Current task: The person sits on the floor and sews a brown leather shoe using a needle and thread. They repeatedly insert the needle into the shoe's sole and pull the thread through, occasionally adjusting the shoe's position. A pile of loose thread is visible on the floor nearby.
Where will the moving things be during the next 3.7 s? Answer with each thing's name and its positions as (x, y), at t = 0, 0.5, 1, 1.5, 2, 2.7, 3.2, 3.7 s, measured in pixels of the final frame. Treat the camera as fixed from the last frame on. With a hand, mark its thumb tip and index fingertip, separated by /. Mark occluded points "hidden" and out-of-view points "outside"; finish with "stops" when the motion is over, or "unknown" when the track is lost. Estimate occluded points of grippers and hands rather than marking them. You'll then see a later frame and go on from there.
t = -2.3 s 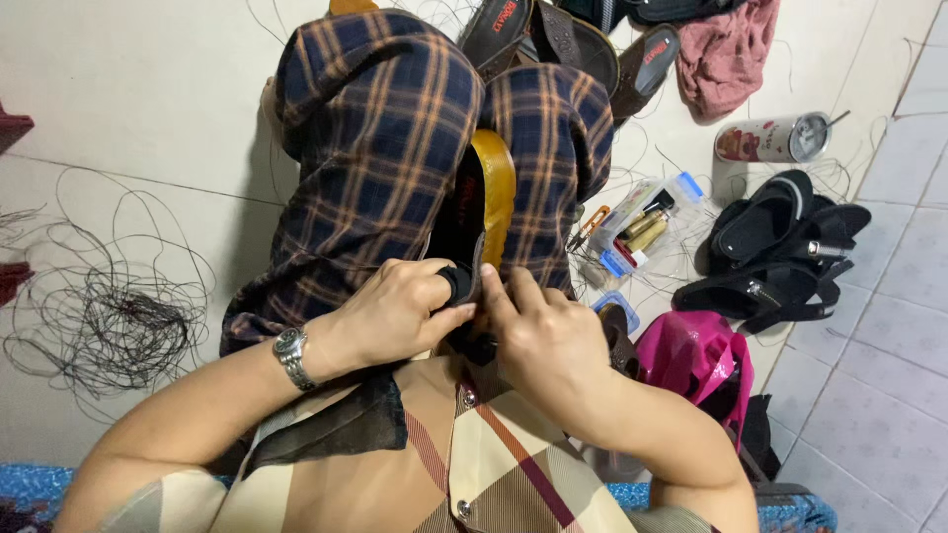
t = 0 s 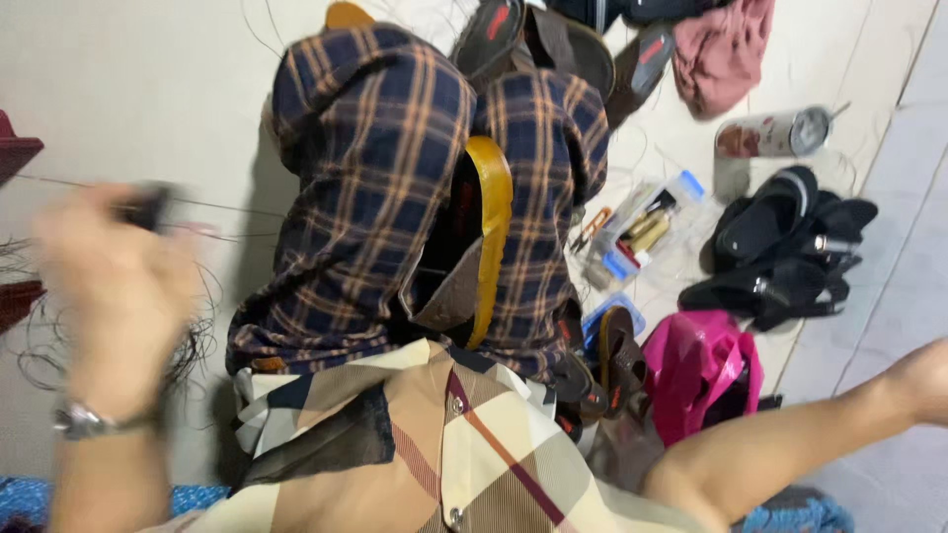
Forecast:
brown leather sandal with yellow sole: (471, 244) (471, 244) (462, 241) (467, 242) (475, 239) (490, 231) (485, 230) (470, 237)
sewing awl with brass handle: hidden (541, 307) (494, 318) (558, 281) (542, 282) (546, 279) (533, 288) (512, 283)
dark sewing thread: (244, 234) hidden hidden hidden hidden hidden (474, 270) (464, 282)
left hand: (197, 244)/(173, 237) (412, 319)/(391, 329) (379, 351)/(319, 371) (341, 264)/(272, 233) (459, 330)/(409, 332) (480, 328)/(467, 341) (476, 334)/(449, 337) (431, 308)/(444, 294)

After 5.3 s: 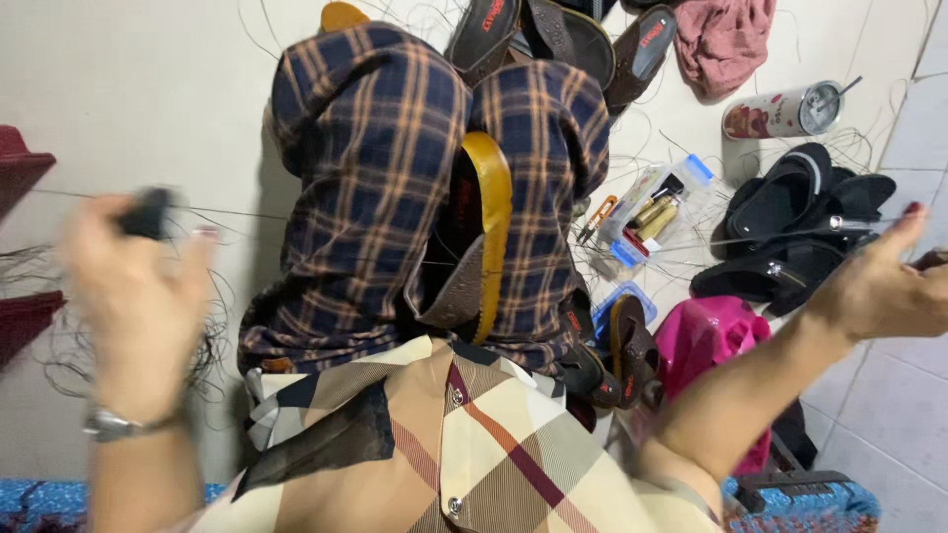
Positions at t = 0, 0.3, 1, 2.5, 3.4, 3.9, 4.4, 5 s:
sewing awl with brass handle: (921, 264) (814, 269) (548, 282) (513, 282) (582, 314) (552, 291) (545, 319) (515, 295)
dark sewing thread: (711, 241) (433, 256) (435, 271) (426, 262) (423, 258) (493, 266) (437, 261) (433, 260)
left hand: (211, 242)/(157, 227) (286, 272)/(276, 265) (419, 286)/(366, 296) (411, 311)/(359, 302) (376, 271)/(393, 242) (398, 272)/(406, 258) (390, 269)/(386, 271) (377, 280)/(376, 257)
right hand: (922, 209)/(912, 269) (849, 253)/(926, 243) (500, 273)/(504, 275) (533, 293)/(495, 249) (530, 319)/(559, 252) (574, 300)/(549, 284) (564, 325)/(548, 291) (529, 286)/(516, 261)

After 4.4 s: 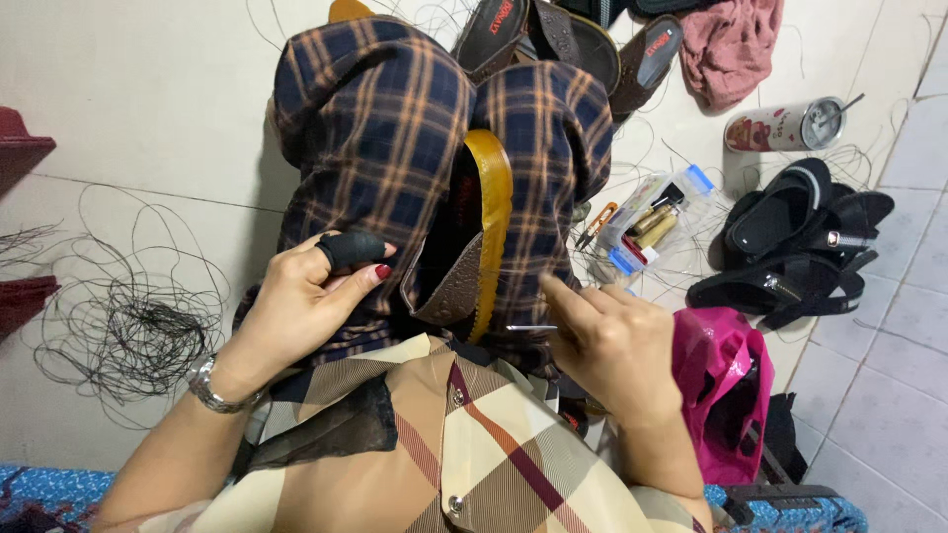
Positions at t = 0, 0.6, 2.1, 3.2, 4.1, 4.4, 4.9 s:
brown leather sandal with yellow sole: (471, 237) (471, 237) (471, 237) (474, 229) (534, 265) (474, 236) (473, 229)
sewing awl with brass handle: (542, 327) (513, 302) (534, 271) (536, 280) hidden hidden hidden
dark sewing thread: (437, 265) (433, 264) (419, 273) hidden (478, 310) hidden hidden
left hand: (390, 271)/(386, 274) (376, 282)/(377, 259) (255, 267)/(242, 301) (471, 313)/(426, 313) (442, 330)/(413, 336) (405, 327)/(406, 295) (486, 299)/(432, 218)
right hand: (561, 333)/(546, 299) (528, 293)/(515, 268) (537, 276)/(535, 242) (548, 295)/(503, 272) (596, 246)/(632, 200) (490, 177)/(516, 130) (621, 378)/(546, 292)

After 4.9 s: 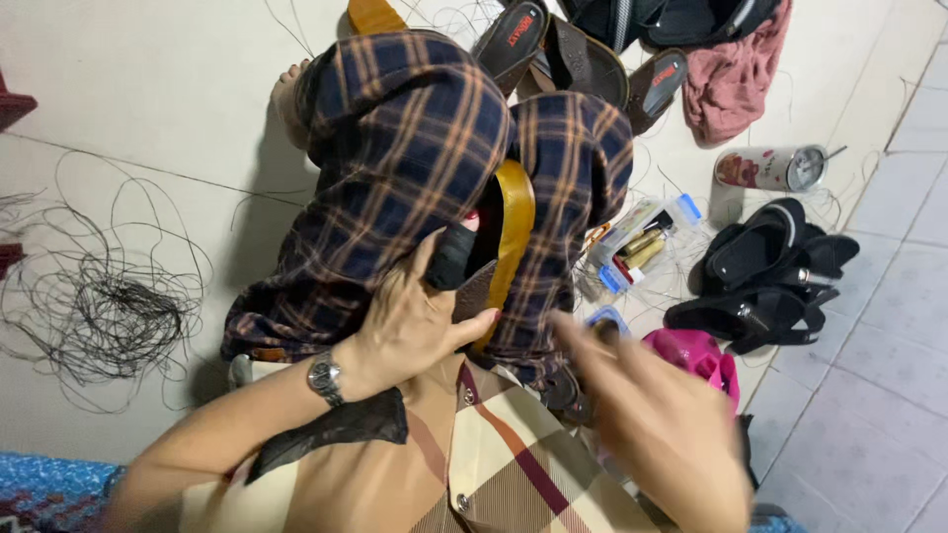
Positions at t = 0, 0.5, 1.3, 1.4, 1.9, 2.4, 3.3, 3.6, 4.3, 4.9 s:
brown leather sandal with yellow sole: (493, 252) (494, 258) (515, 255) (515, 253) (499, 255) (504, 261) (494, 264) stops
sewing awl with brass handle: hidden (551, 309) (551, 303) (550, 301) (522, 297) (535, 317) (692, 301) (639, 304) (533, 310) (546, 322)
dark sewing thread: hidden hidden hidden hidden hidden hidden (459, 275) (462, 281) (518, 286) (440, 307)
left hand: (497, 321)/(456, 238) (483, 336)/(420, 326) (498, 342)/(483, 354) (495, 341)/(480, 353) (450, 331)/(420, 339) (462, 321)/(449, 327) (344, 255)/(318, 230) (264, 240)/(242, 209) (421, 297)/(409, 289) (402, 359)/(343, 353)
right hand: (623, 410)/(563, 322) (554, 347)/(516, 293) (573, 332)/(518, 300) (568, 329)/(514, 299) (531, 320)/(521, 301) (548, 342)/(523, 311) (749, 365)/(714, 317) (859, 338)/(875, 321) (572, 308)/(567, 277) (517, 303)/(525, 305)

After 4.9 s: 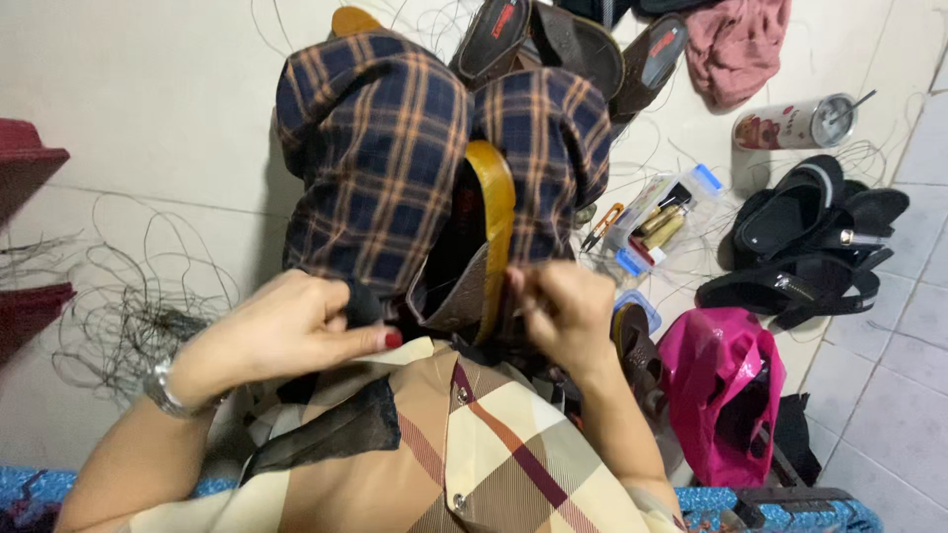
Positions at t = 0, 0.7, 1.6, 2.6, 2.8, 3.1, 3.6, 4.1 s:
sewing awl with brass handle: (539, 301) (533, 299) (507, 288) (567, 333) (537, 308) (526, 303) (538, 298) (550, 293)
dark sewing thread: (427, 296) (433, 268) hidden (433, 258) (435, 261) (437, 263) (436, 258) (498, 276)
left hand: (390, 350)/(334, 349) (300, 257)/(252, 308) (452, 318)/(419, 318) (382, 269)/(368, 286) (370, 264)/(378, 239) (380, 275)/(390, 261) (262, 243)/(245, 210) (442, 321)/(438, 317)
right hand: (507, 284)/(516, 286) (525, 299)/(500, 267) (512, 313)/(490, 275) (599, 357)/(575, 331) (531, 313)/(532, 291) (550, 291)/(531, 281) unknown

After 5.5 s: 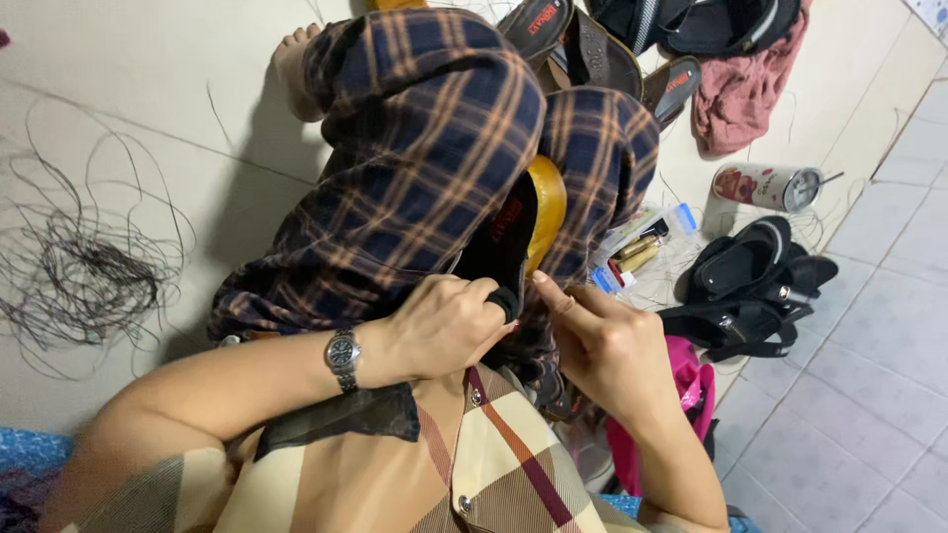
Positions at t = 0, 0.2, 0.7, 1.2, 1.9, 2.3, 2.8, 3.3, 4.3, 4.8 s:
brown leather sandal with yellow sole: (521, 240) (523, 240) (512, 238) (521, 255) (522, 265) (522, 265) (522, 265) (522, 265) (517, 248) (535, 261)
sewing awl with brass handle: (563, 301) (562, 301) (562, 304) (534, 289) (605, 353) (666, 320) (600, 319) (589, 294) (557, 320) (525, 289)
dark sewing thread: hidden hidden (494, 271) (503, 276) (496, 266) (473, 266) (488, 273) (536, 276) (524, 282) (516, 285)
left hand: (515, 338)/(482, 333) (513, 339)/(478, 333) (501, 335)/(466, 327) (477, 296)/(466, 312) (467, 296)/(443, 303) (411, 259)/(418, 238) (446, 308)/(428, 291) (469, 303)/(414, 300) (504, 322)/(458, 314) (478, 333)/(503, 315)
right hand: (567, 325)/(532, 289) (563, 316)/(526, 285) (542, 302)/(519, 283) (537, 314)/(533, 293) (575, 370)/(563, 368) (701, 299)/(693, 295) (605, 308)/(595, 291) (555, 274)/(559, 285) (568, 344)/(537, 282) (538, 323)/(534, 298)

